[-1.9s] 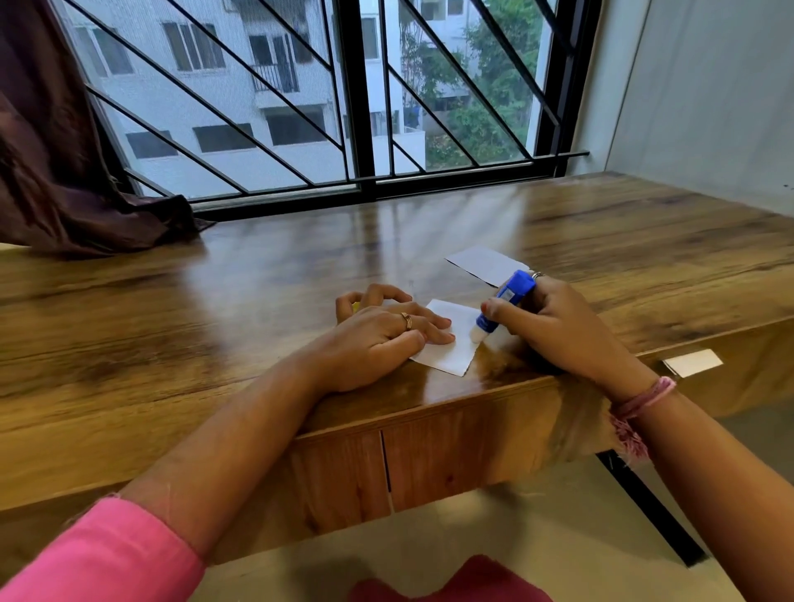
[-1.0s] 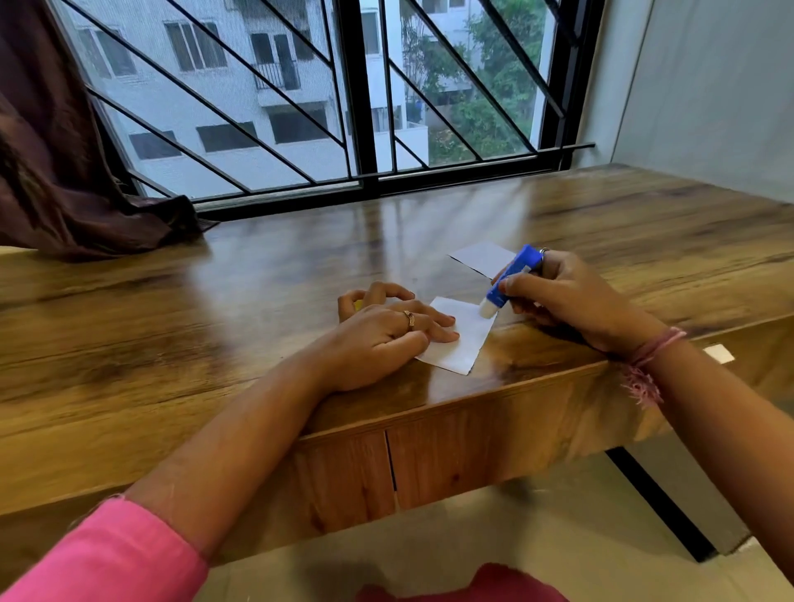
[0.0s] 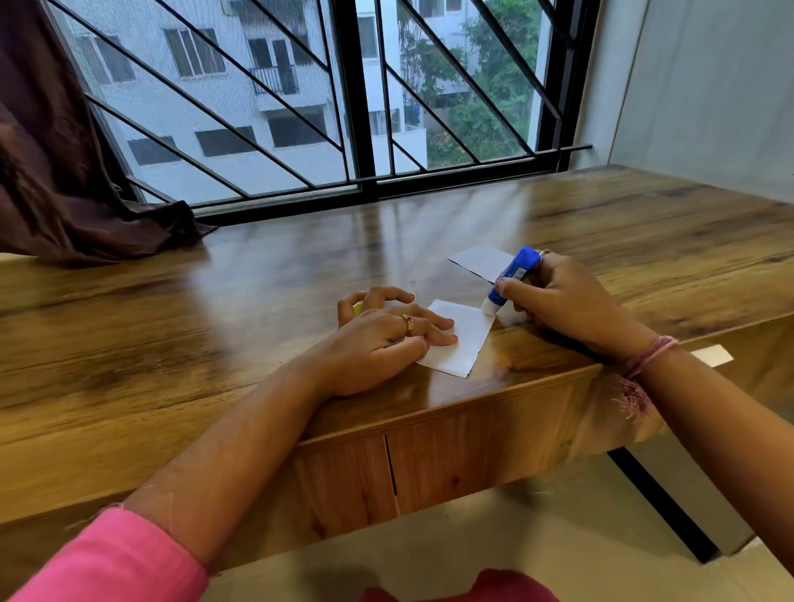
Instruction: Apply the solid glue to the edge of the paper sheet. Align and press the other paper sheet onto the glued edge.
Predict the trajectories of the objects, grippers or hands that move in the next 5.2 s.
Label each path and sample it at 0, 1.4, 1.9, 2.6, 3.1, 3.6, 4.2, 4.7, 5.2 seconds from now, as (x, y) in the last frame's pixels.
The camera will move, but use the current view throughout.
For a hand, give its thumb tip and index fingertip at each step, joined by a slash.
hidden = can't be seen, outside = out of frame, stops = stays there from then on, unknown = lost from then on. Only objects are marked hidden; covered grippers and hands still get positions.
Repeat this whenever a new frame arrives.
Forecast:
blue glue stick: (511, 279) (512, 279) (513, 279) (512, 281) (508, 290) (527, 259) (506, 268) (479, 264) (396, 263)
left hand: (425, 336)/(465, 338) (424, 337)/(464, 338) (425, 336)/(465, 339) (423, 338)/(464, 339) (423, 337)/(464, 338) (421, 338)/(463, 334) (360, 274)/(379, 267) (316, 267)/(326, 270) (311, 267)/(319, 268)
right hand: (496, 283)/(502, 289) (495, 280)/(505, 288) (497, 287)/(506, 291) (497, 289)/(501, 291) (494, 294)/(489, 299) (514, 262)/(508, 265) (505, 276)/(510, 262) (478, 287)/(473, 257) (393, 281)/(395, 257)

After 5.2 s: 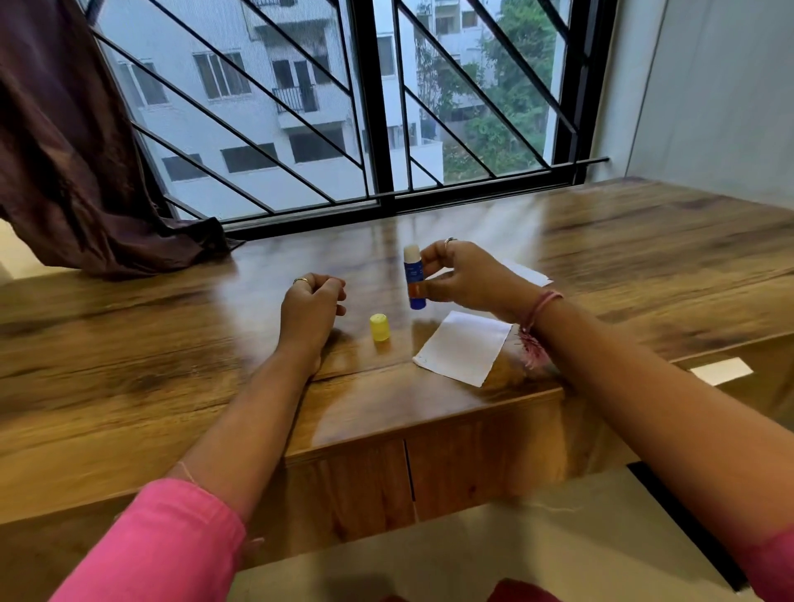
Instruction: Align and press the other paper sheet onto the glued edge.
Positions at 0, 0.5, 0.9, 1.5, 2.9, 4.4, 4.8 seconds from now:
blue glue stick: (414, 277) (395, 292) stops
small white paper sheet: (464, 348) (464, 348) (464, 348) (464, 348) (473, 345) (491, 347) (475, 359)
small white paper sheet: (521, 272) (521, 272) (521, 272) (508, 276) (536, 268) (542, 264) (520, 278)
left hand: (334, 280)/(341, 281) (335, 279)/(342, 281) (335, 278)/(341, 281) (335, 278)/(341, 280) (456, 354)/(472, 341) (458, 362)/(483, 345) (420, 329)/(431, 325)
right hand: (412, 294)/(414, 271) (402, 306)/(392, 285) (414, 297)/(404, 270) (497, 264)/(528, 255) (530, 276)/(533, 255) (536, 262)/(534, 261) (522, 278)/(515, 277)

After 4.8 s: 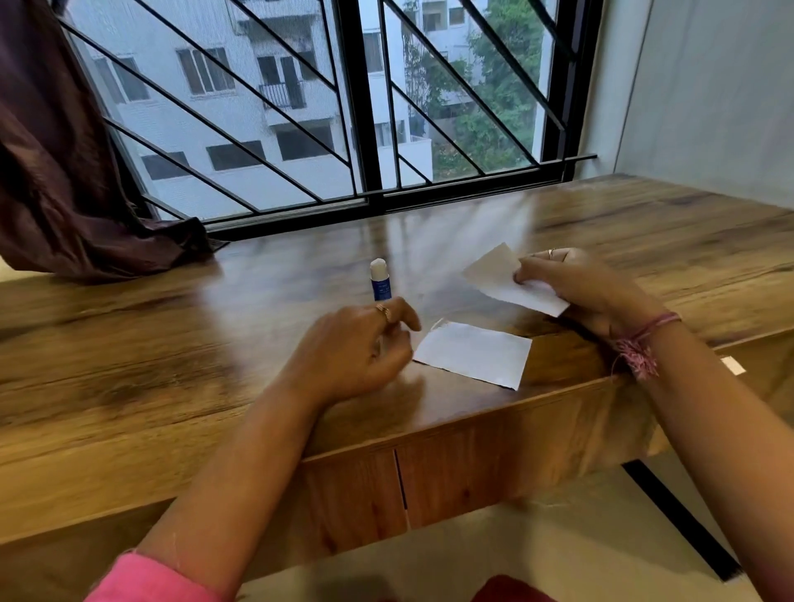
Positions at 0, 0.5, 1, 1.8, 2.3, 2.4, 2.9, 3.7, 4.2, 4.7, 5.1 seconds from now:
small white paper sheet: (512, 281) (478, 316) (468, 326) (468, 335) (469, 337) (470, 338) (469, 339) (471, 343) (472, 344) stops
left hand: (409, 333)/(421, 328) (392, 350)/(411, 348) (394, 350)/(411, 351) (396, 352)/(412, 350) (396, 351)/(411, 350) (396, 351)/(411, 350) (394, 350)/(412, 344) (392, 354)/(422, 355) stops
right hand: (513, 278)/(506, 277) (461, 290)/(459, 287) (457, 311)/(451, 300) (454, 318)/(448, 308) (455, 317)/(448, 309) (455, 317)/(448, 309) (453, 319)/(448, 311) (453, 321)/(447, 315) (454, 319)/(449, 311) (466, 326)/(462, 310) (473, 330)/(466, 310)

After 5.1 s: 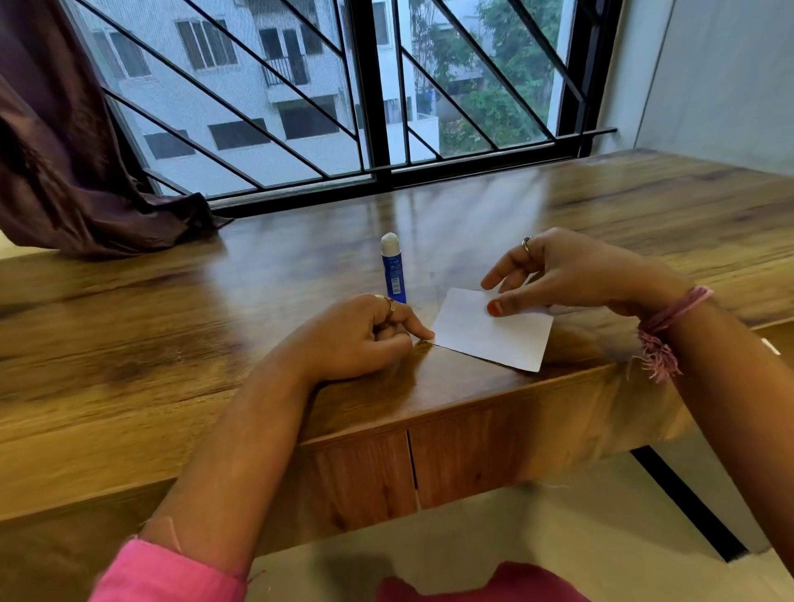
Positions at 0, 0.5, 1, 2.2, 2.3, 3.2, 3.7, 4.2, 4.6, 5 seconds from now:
right hand: (490, 308)/(482, 287) (489, 308)/(484, 297) (489, 309)/(485, 298) (493, 325)/(486, 298) (489, 323)/(486, 300) (471, 341)/(482, 292) (493, 353)/(483, 304) (514, 361)/(486, 307) (515, 363)/(484, 303) (472, 307)/(435, 323)

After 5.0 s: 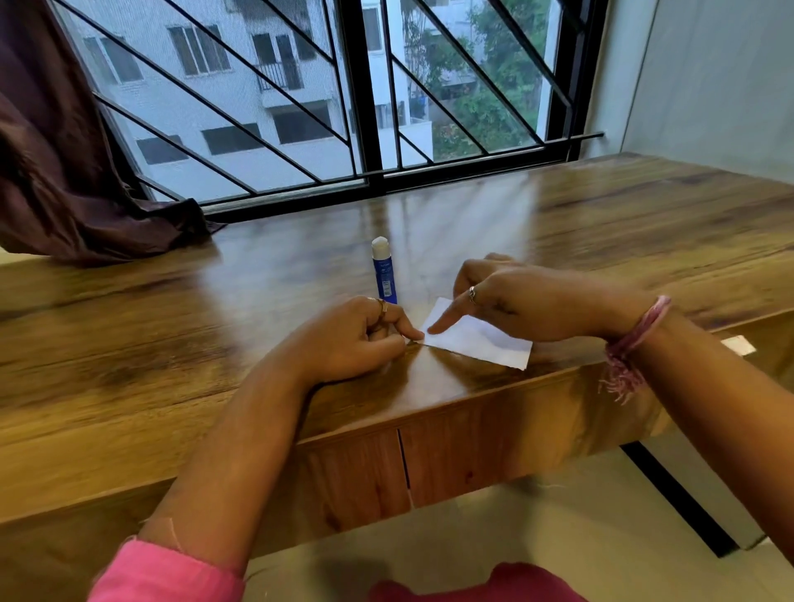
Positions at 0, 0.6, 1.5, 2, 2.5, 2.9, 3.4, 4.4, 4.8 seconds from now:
left hand: (399, 336)/(424, 342) (407, 331)/(429, 351) (399, 332)/(426, 336) (425, 330)/(440, 329) (527, 396)/(532, 349) (528, 398)/(530, 347) (524, 389)/(523, 353) (504, 367)/(470, 357) (500, 380)/(471, 349)
right hand: (460, 308)/(425, 325) (480, 318)/(431, 341) (560, 343)/(524, 341) (567, 337)/(530, 332) (568, 344)/(522, 343) (560, 347)/(511, 343) (566, 305)/(532, 299) (565, 311)/(541, 306) (560, 329)/(516, 330)

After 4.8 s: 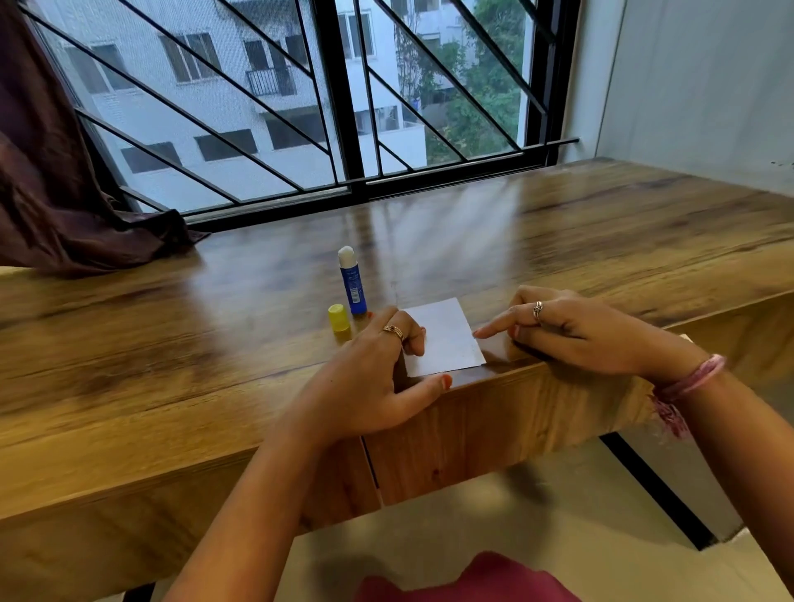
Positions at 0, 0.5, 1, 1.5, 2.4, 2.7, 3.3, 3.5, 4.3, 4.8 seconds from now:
small white paper sheet: (440, 336) (441, 331) (450, 331) (449, 331) (461, 325) (453, 322) (444, 327) stops
small white paper sheet: (440, 335) (441, 330) (449, 330) (449, 330) (461, 325) (453, 322) (444, 327) stops
left hand: (453, 381)/(427, 352) (461, 387)/(447, 339) (461, 390)/(452, 351) (463, 392)/(457, 350) (458, 371)/(447, 339) (444, 345)/(434, 325) (466, 398)/(471, 343) (469, 403)/(473, 354) (469, 392)/(476, 352) (462, 365)/(463, 359)
right hand: (510, 331)/(472, 333) (505, 341)/(463, 342) (489, 343)/(448, 363) (505, 317)/(462, 331) (522, 302)/(501, 304) (528, 313)/(498, 313) (512, 343)/(471, 336) (506, 351)/(457, 345) (518, 308)/(488, 314) (531, 302)/(494, 302)

